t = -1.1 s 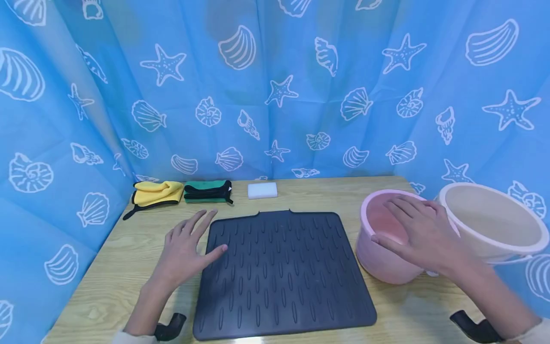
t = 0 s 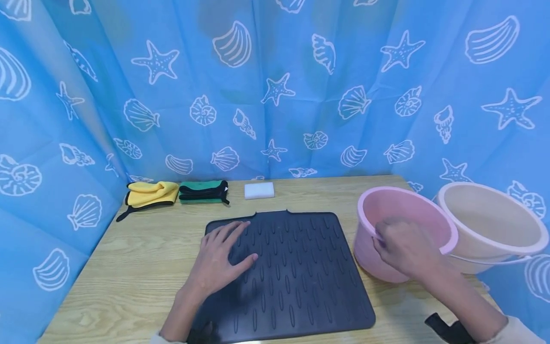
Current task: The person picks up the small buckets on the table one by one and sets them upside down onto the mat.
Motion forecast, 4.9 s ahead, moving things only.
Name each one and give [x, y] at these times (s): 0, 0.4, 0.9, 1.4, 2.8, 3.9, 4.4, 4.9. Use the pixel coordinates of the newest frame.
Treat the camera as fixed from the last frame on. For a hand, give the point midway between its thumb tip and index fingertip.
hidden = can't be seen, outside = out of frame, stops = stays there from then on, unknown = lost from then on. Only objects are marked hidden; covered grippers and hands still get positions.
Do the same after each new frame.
pink plastic bucket: [400, 235] [387, 226] [370, 213] [349, 209] [315, 210] [298, 210] [284, 210] [268, 214]
right hand: [381, 237] [389, 231] [389, 215] [379, 208] [349, 209] [333, 212] [335, 216] [340, 229]

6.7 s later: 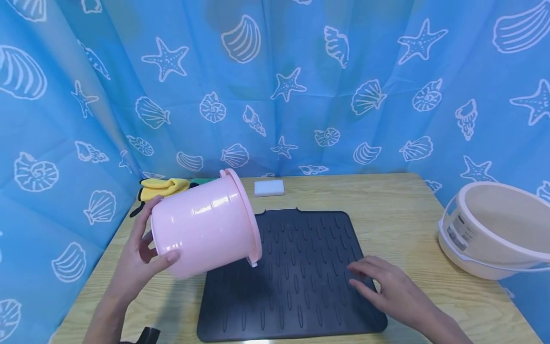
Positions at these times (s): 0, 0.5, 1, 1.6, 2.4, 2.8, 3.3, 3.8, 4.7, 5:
pink plastic bucket: [207, 226] [189, 232] [171, 234] [158, 232] [162, 231] [176, 228] [190, 228] [202, 224] [219, 220] [223, 219]
left hand: [181, 220] [161, 227] [145, 229] [131, 227] [137, 217] [152, 214] [174, 209] [192, 200] [218, 188] [225, 187]
right hand: [349, 272] [350, 279] [349, 289] [348, 296] stops

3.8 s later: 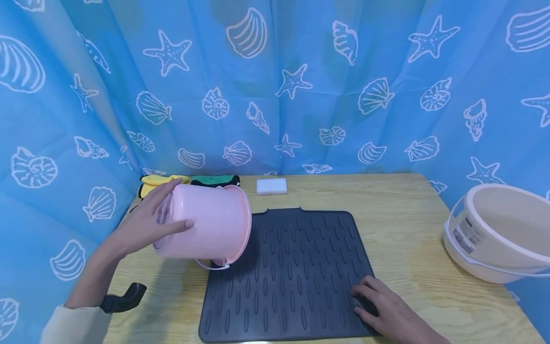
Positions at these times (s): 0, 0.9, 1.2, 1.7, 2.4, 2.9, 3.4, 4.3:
pink plastic bucket: [205, 224] [222, 220] [226, 219] [228, 219] [232, 219] [236, 219] [239, 221] [242, 222]
left hand: [195, 198] [221, 187] [228, 185] [233, 184] [241, 185] [246, 185] [253, 186] [264, 190]

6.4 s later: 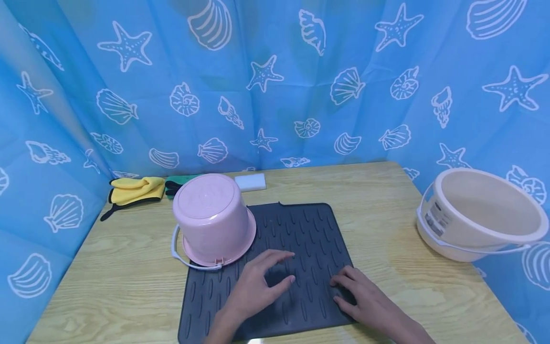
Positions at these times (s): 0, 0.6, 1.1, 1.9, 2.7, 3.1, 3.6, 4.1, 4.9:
cream plastic bucket: [480, 215] [480, 215] [480, 215] [480, 215] [477, 216] [462, 212] [440, 202] [416, 195] [390, 193]
left hand: [299, 262] [302, 276] stops
right hand: [333, 287] [332, 286] [344, 269] [412, 212] [450, 217] [448, 216] [431, 207] [413, 202] [397, 200]

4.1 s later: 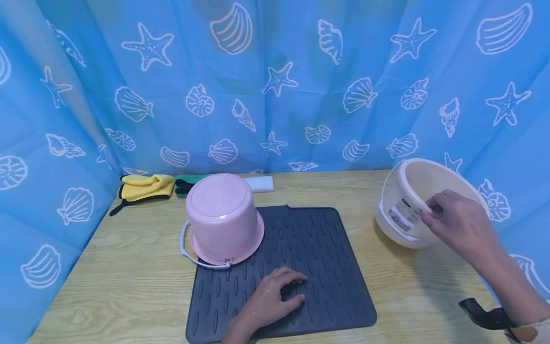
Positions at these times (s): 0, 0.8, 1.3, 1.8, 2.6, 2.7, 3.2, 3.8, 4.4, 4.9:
cream plastic bucket: [428, 204] [402, 200] [380, 197] [362, 195] [346, 190] [345, 191] [339, 194] [331, 191] [324, 193] [315, 202]
left hand: [309, 282] [309, 282] [308, 281] [308, 275] [304, 198] [307, 195] [314, 192] [311, 183] [308, 180] [306, 182]
right hand: [424, 210] [408, 208] [399, 203] [389, 200] [378, 190] [377, 190] [375, 191] [379, 203] [351, 272] [345, 304]

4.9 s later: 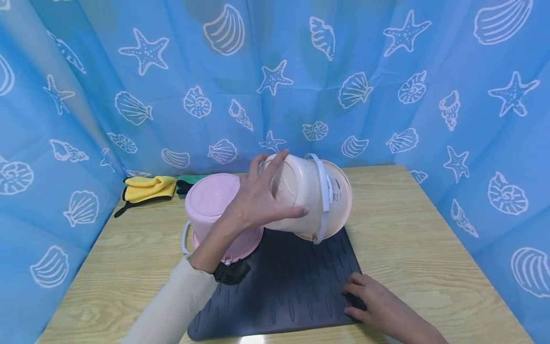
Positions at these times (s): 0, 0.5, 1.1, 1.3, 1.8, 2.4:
cream plastic bucket: [307, 197] [303, 203] [305, 207] [305, 207] [304, 212] [306, 214]
left hand: [300, 178] [305, 179] [316, 182] [319, 182] [321, 183] [328, 186]

